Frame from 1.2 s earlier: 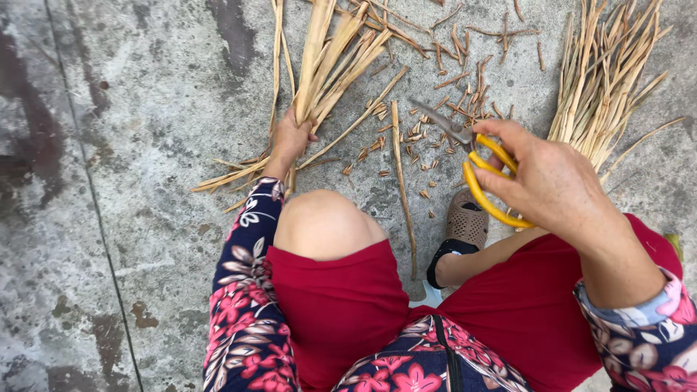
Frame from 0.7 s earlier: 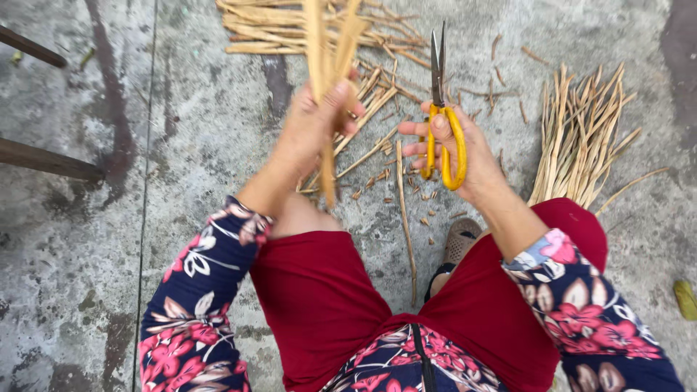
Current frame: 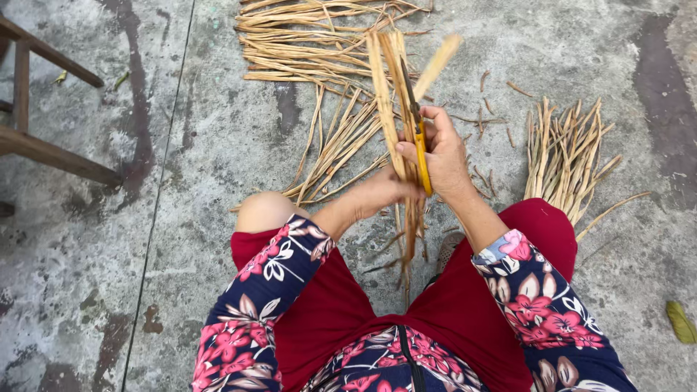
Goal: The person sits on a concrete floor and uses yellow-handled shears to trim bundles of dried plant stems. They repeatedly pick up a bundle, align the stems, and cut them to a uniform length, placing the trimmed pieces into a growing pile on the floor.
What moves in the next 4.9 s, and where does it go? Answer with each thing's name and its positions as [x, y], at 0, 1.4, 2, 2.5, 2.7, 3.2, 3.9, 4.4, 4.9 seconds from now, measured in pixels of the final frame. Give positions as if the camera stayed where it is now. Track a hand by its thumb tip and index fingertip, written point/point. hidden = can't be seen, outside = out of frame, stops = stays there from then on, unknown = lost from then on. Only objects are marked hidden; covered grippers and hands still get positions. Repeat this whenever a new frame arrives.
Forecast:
yellow-handled shears: [417, 128] [431, 155] [420, 166] [457, 145] [457, 145] [423, 171] [418, 172] [472, 142] [489, 129]
bundle of dried plant stems: [403, 142] [375, 134] [365, 135] [384, 155] [387, 156] [370, 144] [376, 145] [391, 154] [414, 173]
left hand: [420, 188]/[427, 168] [381, 127]/[387, 126] [386, 130]/[382, 119] [410, 164]/[409, 156] [414, 169]/[415, 156] [388, 140]/[387, 131] [395, 145]/[394, 137] [405, 156]/[412, 152] [413, 172]/[436, 183]
right hand: [399, 146]/[415, 115] [406, 164]/[424, 139] [394, 175]/[411, 145] [424, 154]/[441, 124] [420, 150]/[443, 123] [393, 184]/[419, 144] [390, 174]/[406, 156] [435, 140]/[456, 119] [449, 139]/[469, 106]

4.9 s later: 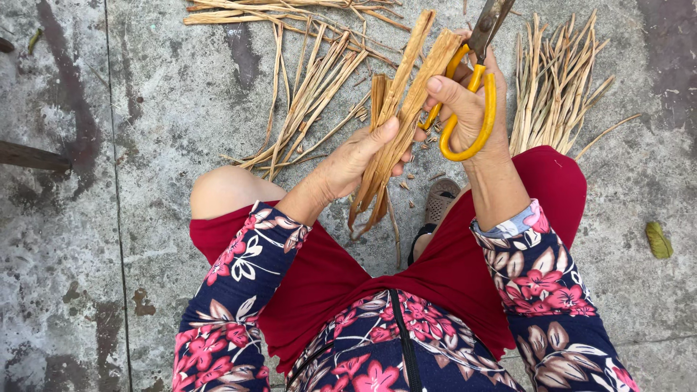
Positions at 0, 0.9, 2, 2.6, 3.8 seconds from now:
yellow-handled shears: [476, 65] [449, 85] [438, 100] [394, 125] [396, 123]
bundle of dried plant stems: [394, 125] [336, 101] [355, 107] [329, 101] [339, 100]
left hand: [393, 124]/[419, 133] [378, 109]/[369, 98] [390, 117]/[382, 100] [352, 88]/[351, 78] [359, 90]/[362, 87]
right hand: [431, 81]/[452, 38] [402, 99]/[428, 62] [395, 108]/[416, 73] [364, 157]/[391, 88] [365, 135]/[381, 105]

